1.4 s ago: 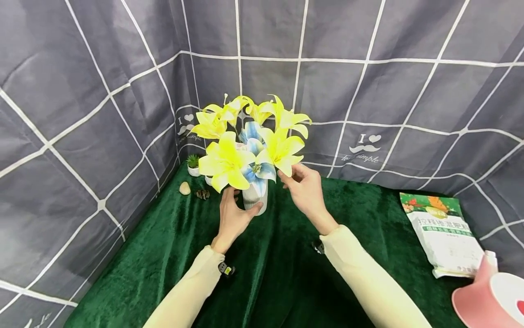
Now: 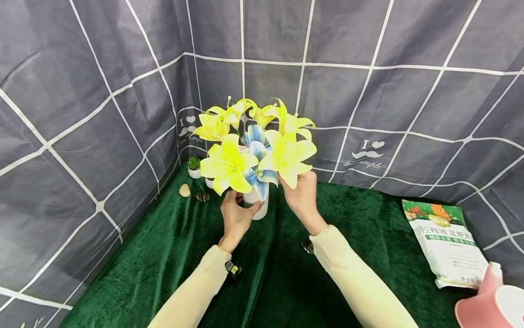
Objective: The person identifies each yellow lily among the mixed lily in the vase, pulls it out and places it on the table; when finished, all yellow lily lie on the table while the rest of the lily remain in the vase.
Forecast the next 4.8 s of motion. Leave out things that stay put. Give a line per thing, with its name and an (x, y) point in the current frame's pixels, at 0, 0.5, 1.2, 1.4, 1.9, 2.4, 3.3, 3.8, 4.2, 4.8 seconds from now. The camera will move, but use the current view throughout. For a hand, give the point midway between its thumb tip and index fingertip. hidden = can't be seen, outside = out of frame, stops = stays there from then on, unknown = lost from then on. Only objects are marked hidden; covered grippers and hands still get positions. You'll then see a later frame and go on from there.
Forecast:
yellow lily: (287, 157) (304, 158) (356, 148) (380, 143) (402, 141) (390, 184) (380, 195) (380, 194) (377, 190) (381, 192)
right hand: (280, 168) (289, 163) (325, 156) (346, 157) (392, 166) (392, 201) (383, 211) (386, 208) (384, 193) (304, 158)

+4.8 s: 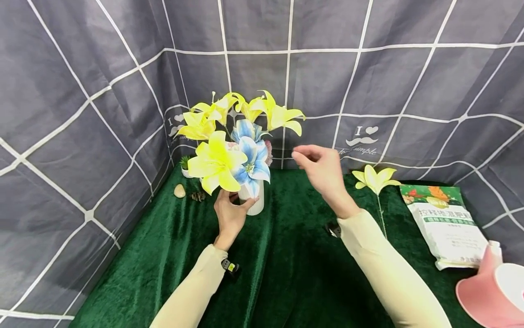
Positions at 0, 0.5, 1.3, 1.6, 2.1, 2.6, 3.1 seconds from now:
yellow lily: (281, 115) (282, 116) (284, 114) (287, 109) (294, 102) (302, 95) (312, 91)
right hand: (296, 151) (267, 138) (266, 140) (269, 135) (273, 129) (279, 123) (286, 116)

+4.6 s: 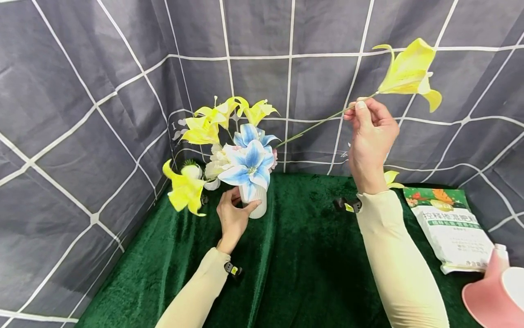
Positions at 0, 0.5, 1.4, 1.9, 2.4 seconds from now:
yellow lily: (407, 74) (447, 77) (362, 156) (348, 173) (350, 180)
right hand: (359, 101) (394, 114) (364, 183) (356, 198) (359, 205)

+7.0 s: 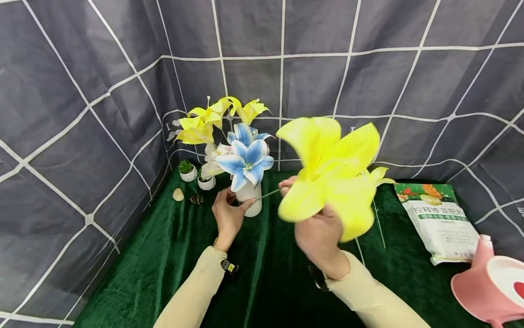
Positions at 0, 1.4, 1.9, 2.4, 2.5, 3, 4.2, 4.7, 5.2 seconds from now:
yellow lily: (329, 176) (311, 171) (306, 174) (303, 172) (298, 172) stops
yellow lily: (249, 110) (249, 110) (249, 110) (249, 110) (249, 110) (249, 110) (249, 112) (249, 109) (258, 104)
right hand: (291, 188) (319, 198) (316, 200) (315, 195) (315, 189) (290, 149) (250, 137) (254, 143) (255, 137)

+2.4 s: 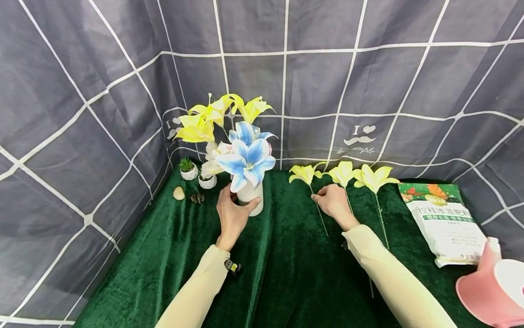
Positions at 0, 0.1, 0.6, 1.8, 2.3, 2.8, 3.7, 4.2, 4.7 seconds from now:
yellow lily: (251, 108) (251, 108) (251, 108) (250, 109) (251, 107) (260, 101) (269, 95) (266, 96) (286, 100)
right hand: (317, 195) (317, 189) (293, 148) (252, 136) (256, 142) (257, 136) (261, 129) (264, 130) (273, 132)

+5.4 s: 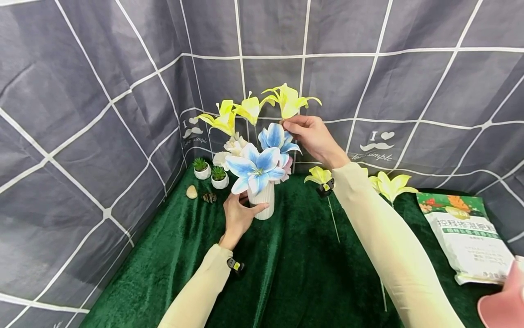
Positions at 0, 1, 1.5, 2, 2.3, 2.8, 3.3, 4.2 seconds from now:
yellow lily: (290, 101) (306, 83) (337, 64) (386, 46) (424, 42) (507, 36) (407, 91) (303, 162)
right hand: (285, 124) (292, 113) (315, 98) (349, 83) (376, 78) (434, 80) (391, 132) (305, 186)

